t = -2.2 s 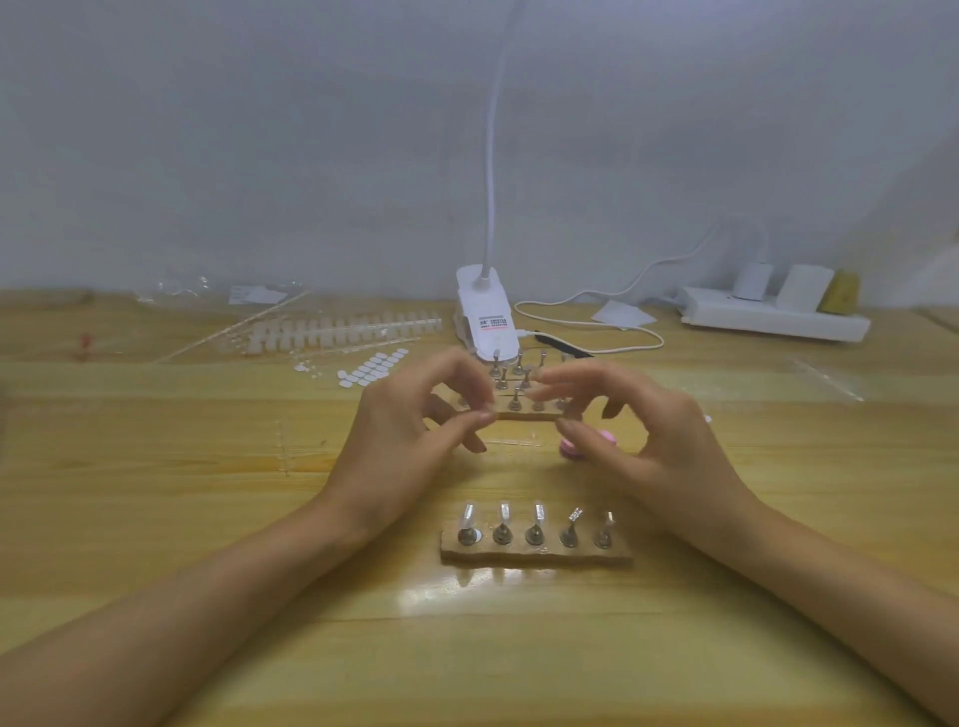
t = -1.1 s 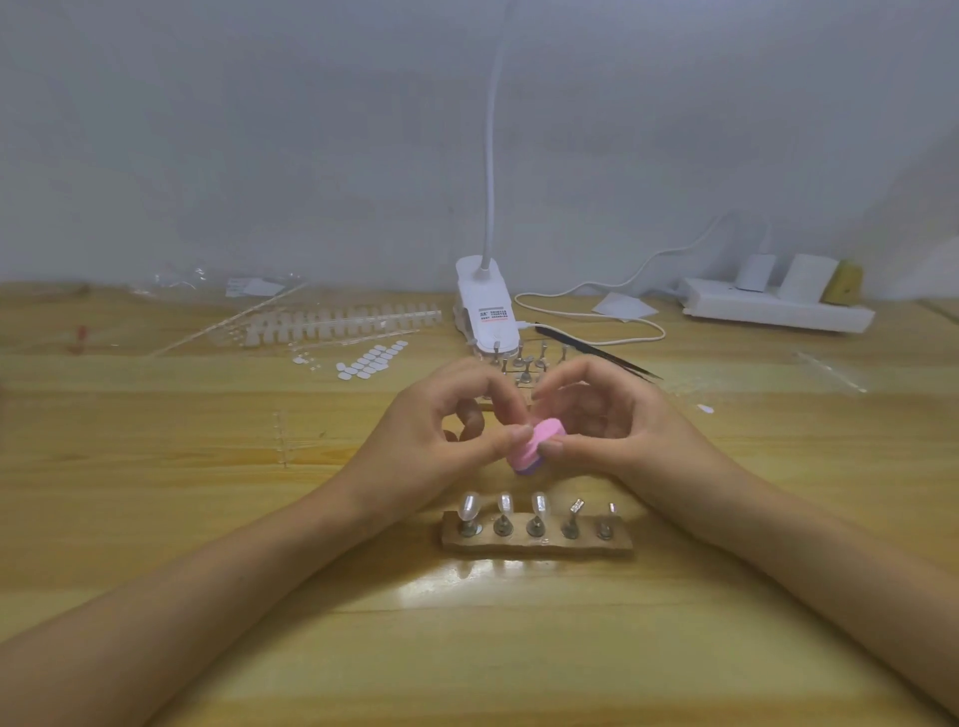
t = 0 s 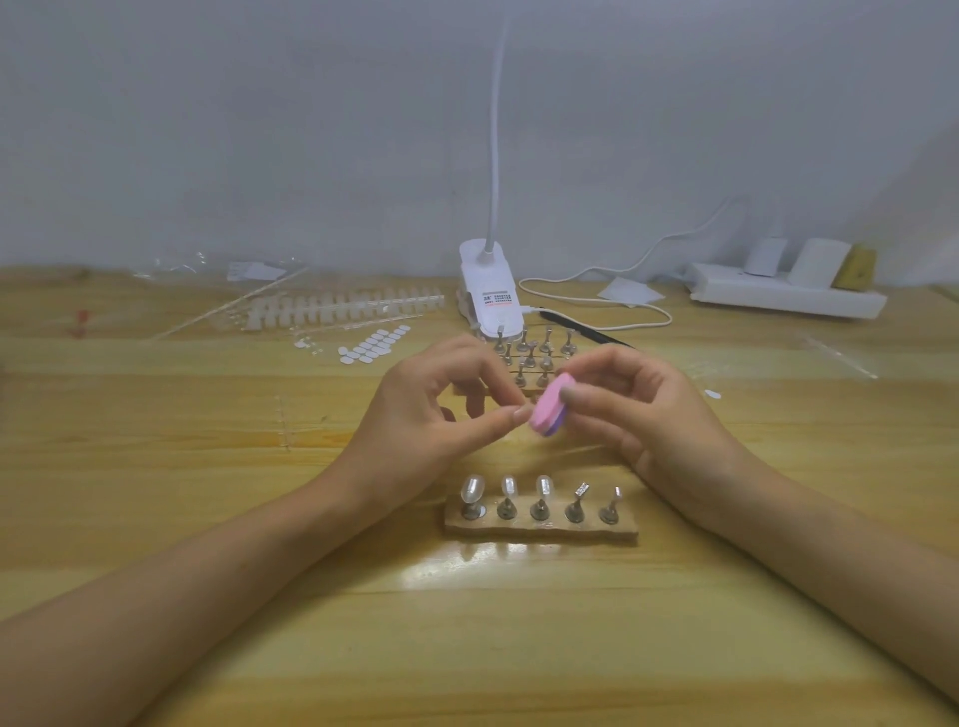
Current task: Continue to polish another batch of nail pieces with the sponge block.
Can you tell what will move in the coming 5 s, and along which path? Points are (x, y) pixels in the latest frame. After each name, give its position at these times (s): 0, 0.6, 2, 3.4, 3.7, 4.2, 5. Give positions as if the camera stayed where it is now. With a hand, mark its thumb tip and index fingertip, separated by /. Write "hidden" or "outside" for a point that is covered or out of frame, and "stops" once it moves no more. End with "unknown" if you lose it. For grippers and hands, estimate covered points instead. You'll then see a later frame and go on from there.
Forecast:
pink sponge buffer block: (551, 405) (539, 429) (539, 423) (549, 410) (535, 435) (534, 434) (554, 401)
right hand: (562, 399)/(555, 379) (547, 411)/(560, 393) (549, 404)/(559, 395) (559, 400)/(563, 390) (542, 412)/(552, 400) (542, 414)/(550, 400) (562, 389)/(569, 381)

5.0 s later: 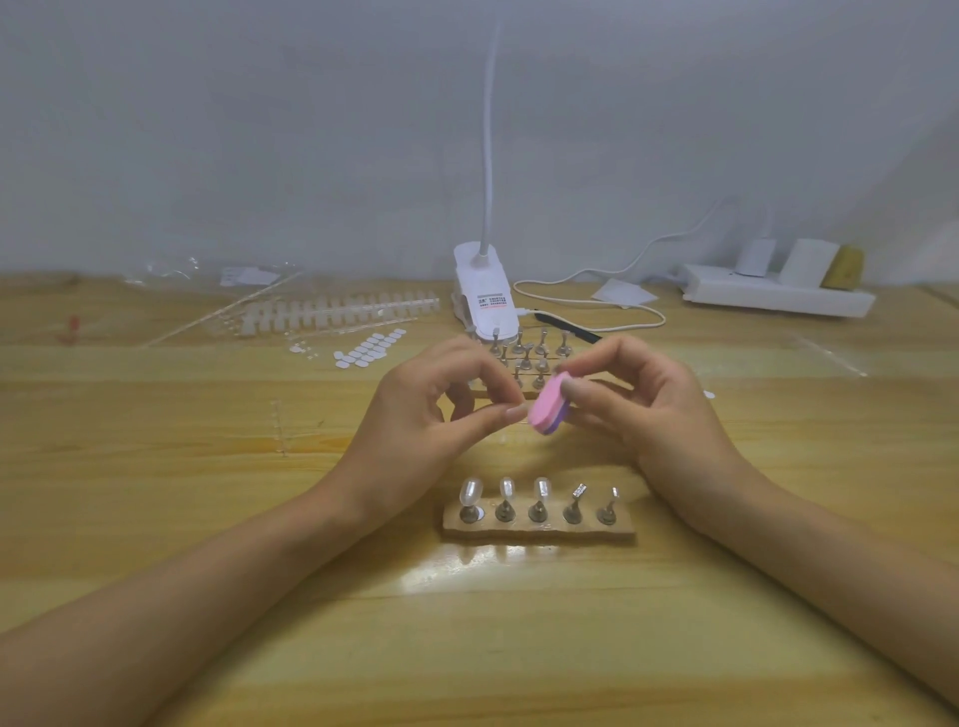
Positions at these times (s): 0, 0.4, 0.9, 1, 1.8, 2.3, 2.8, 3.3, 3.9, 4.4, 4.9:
pink sponge buffer block: (550, 403) (531, 435) (535, 437) (550, 409) (537, 428) (545, 409) (550, 400) (550, 399) (536, 429) (543, 418) (547, 410)
right hand: (559, 391)/(565, 383) (537, 413)/(551, 400) (544, 419)/(549, 406) (558, 400)/(560, 389) (550, 410)/(553, 400) (555, 397)/(561, 389) (561, 394)/(567, 386) (562, 394)/(567, 387) (549, 411)/(553, 401) (553, 406)/(559, 396) (556, 400)/(561, 391)

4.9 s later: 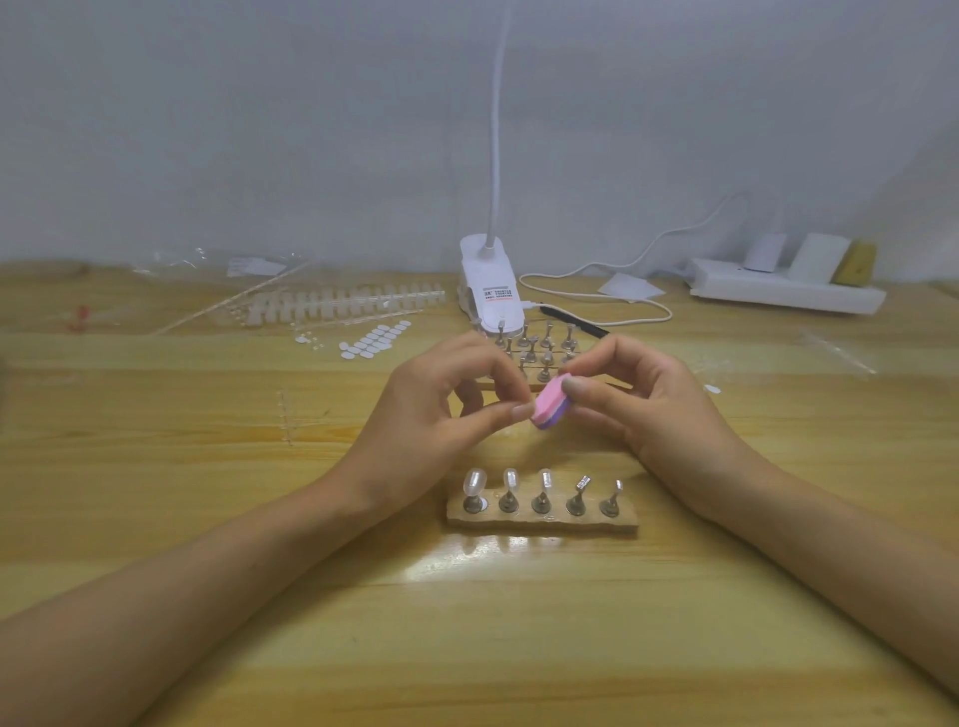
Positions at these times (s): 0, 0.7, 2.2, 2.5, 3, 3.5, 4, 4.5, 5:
pink sponge buffer block: (551, 402) (558, 395) (541, 433) (553, 398) (555, 394) (537, 422) (530, 435) (541, 417) (543, 411)
right hand: (561, 392)/(566, 383) (565, 390)/(572, 381) (548, 410)/(556, 399) (564, 392)/(571, 382) (566, 390)/(570, 379) (551, 401)/(558, 388) (541, 413)/(552, 401) (553, 397)/(556, 387) (551, 398)/(554, 387)

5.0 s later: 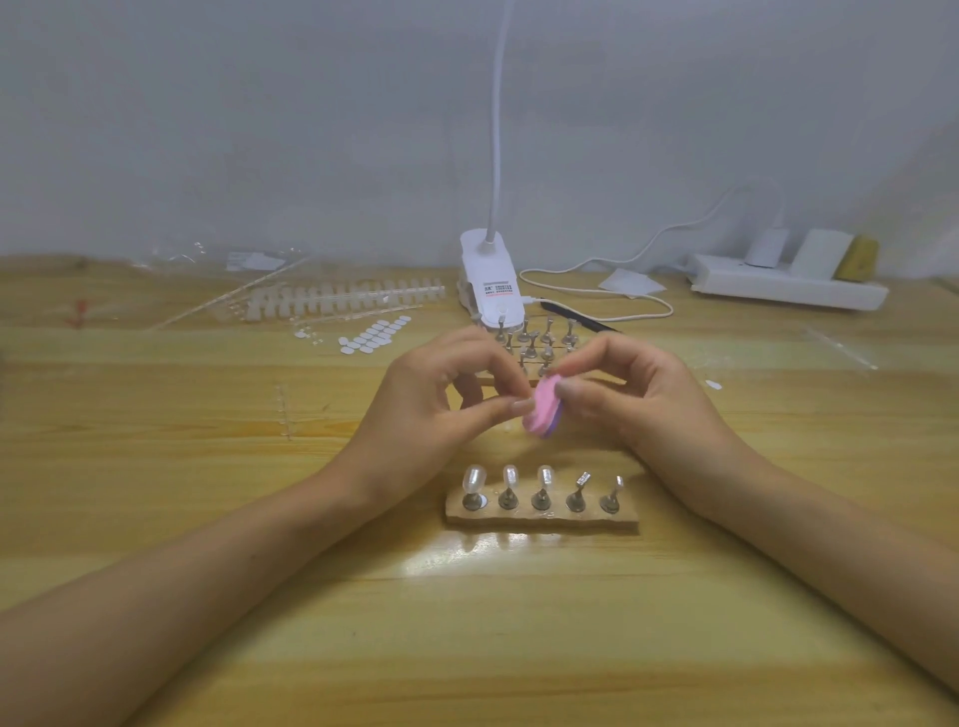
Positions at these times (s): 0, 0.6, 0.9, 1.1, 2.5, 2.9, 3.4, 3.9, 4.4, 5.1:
pink sponge buffer block: (544, 406) (542, 419) (554, 399) (538, 423) (531, 424) (581, 396) (577, 413) stops
clear artificial nail tip: (535, 399) (533, 395) (540, 409) (535, 399) (534, 396) (538, 403) (546, 413) (624, 341) (599, 466) (579, 477)
left hand: (534, 405)/(530, 406) (533, 404)/(526, 402) (541, 414)/(535, 414) (533, 403)/(528, 401) (532, 401)/(528, 401) (543, 406)/(530, 406) (553, 414)/(548, 418) (604, 504)/(603, 397) (604, 493)/(606, 408) (617, 493)/(607, 369)
right hand: (552, 393)/(555, 382) (555, 399)/(555, 389) (567, 382)/(567, 372) (545, 401)/(553, 388) (547, 405)/(550, 392) (595, 380)/(604, 371) (553, 431)/(535, 396) (625, 358)/(620, 330) (597, 490)/(601, 467) (572, 505)/(578, 480)

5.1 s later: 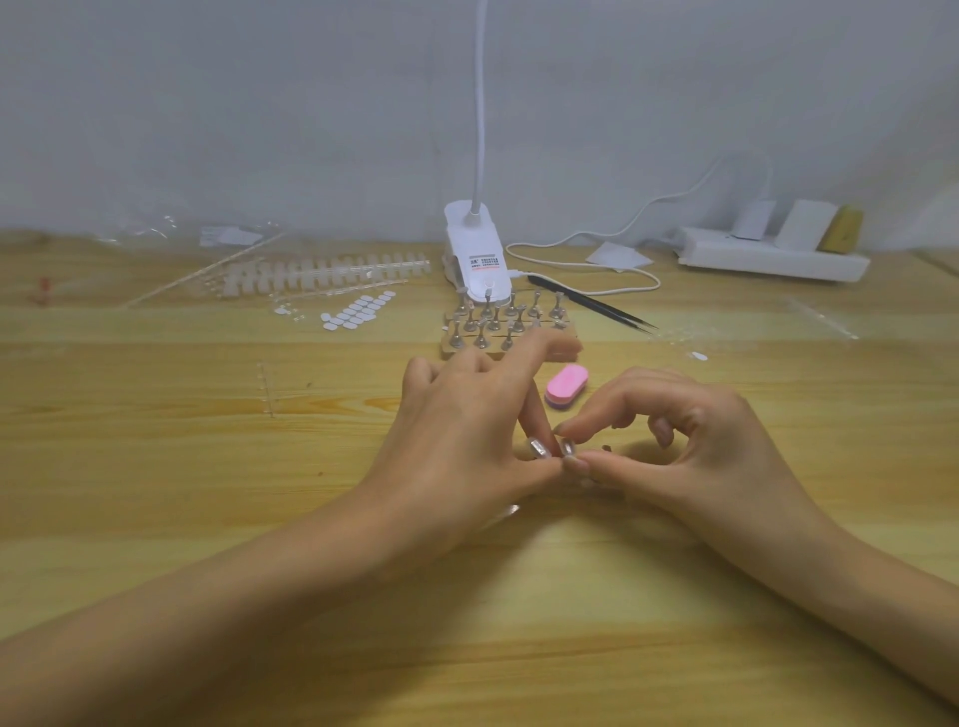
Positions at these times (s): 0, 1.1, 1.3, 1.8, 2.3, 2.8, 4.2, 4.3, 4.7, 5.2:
pink sponge buffer block: (566, 385) (566, 385) (566, 385) (566, 385) (566, 385) (566, 385) (544, 404) (535, 387) (529, 380) (521, 389)
clear artificial nail tip: hidden hidden hidden hidden (554, 307) (554, 348) (512, 354) (513, 355) (514, 374) (511, 362)
clear plastic strip of nail tips: hidden hidden (501, 380) (481, 376) (529, 338) (503, 387) (492, 393) hidden hidden hidden
left hand: (606, 462)/(596, 339) (565, 367)/(561, 347) (480, 390)/(484, 375) (476, 394)/(483, 374) (503, 338)/(497, 341) (484, 375)/(490, 351) (513, 363)/(500, 370) (514, 364)/(503, 371) (516, 382)/(508, 385) (518, 373)/(497, 377)
right hand: (561, 475)/(567, 450) (595, 372)/(571, 369) (616, 367)/(607, 366) (540, 364)/(527, 335) (552, 305)/(568, 317) (547, 357)/(564, 353) (531, 406)/(531, 395) (524, 411)/(515, 390) (531, 387)/(526, 364) (520, 387)/(515, 346)

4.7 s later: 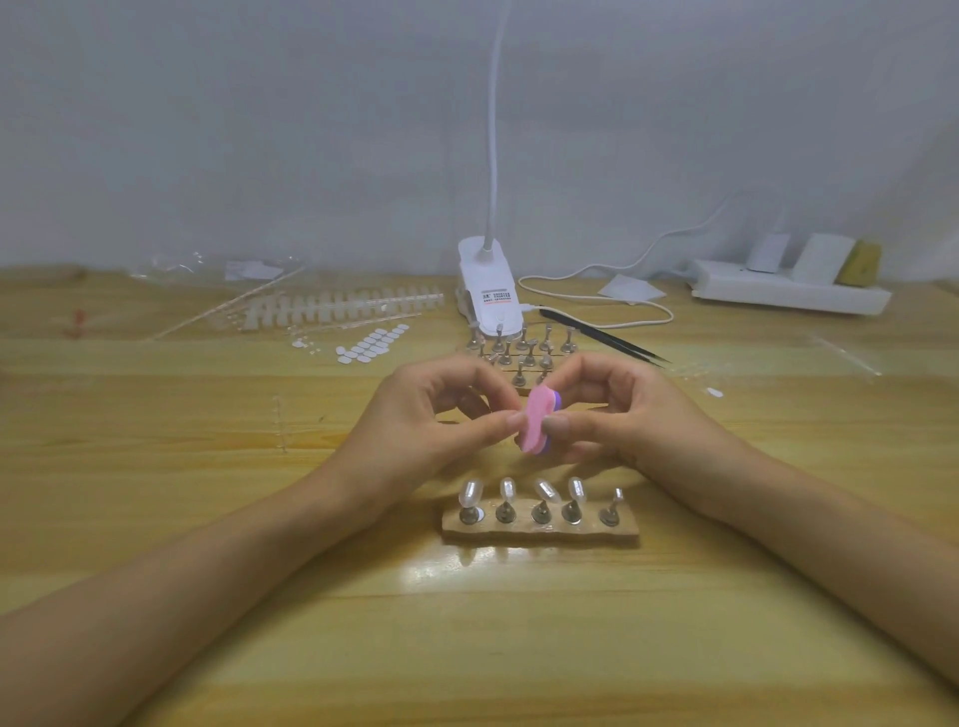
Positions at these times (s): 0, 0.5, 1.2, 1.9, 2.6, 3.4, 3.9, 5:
pink sponge buffer block: (538, 420) (530, 429) (535, 416) (546, 396) (547, 399) (546, 393) (546, 393) (538, 410)
right hand: (540, 427)/(536, 402) (529, 426)/(524, 385) (534, 417)/(546, 398) (542, 410)/(551, 393) (544, 408)/(551, 390) (544, 407)/(558, 388) (545, 405)/(553, 390) (540, 408)/(542, 395)

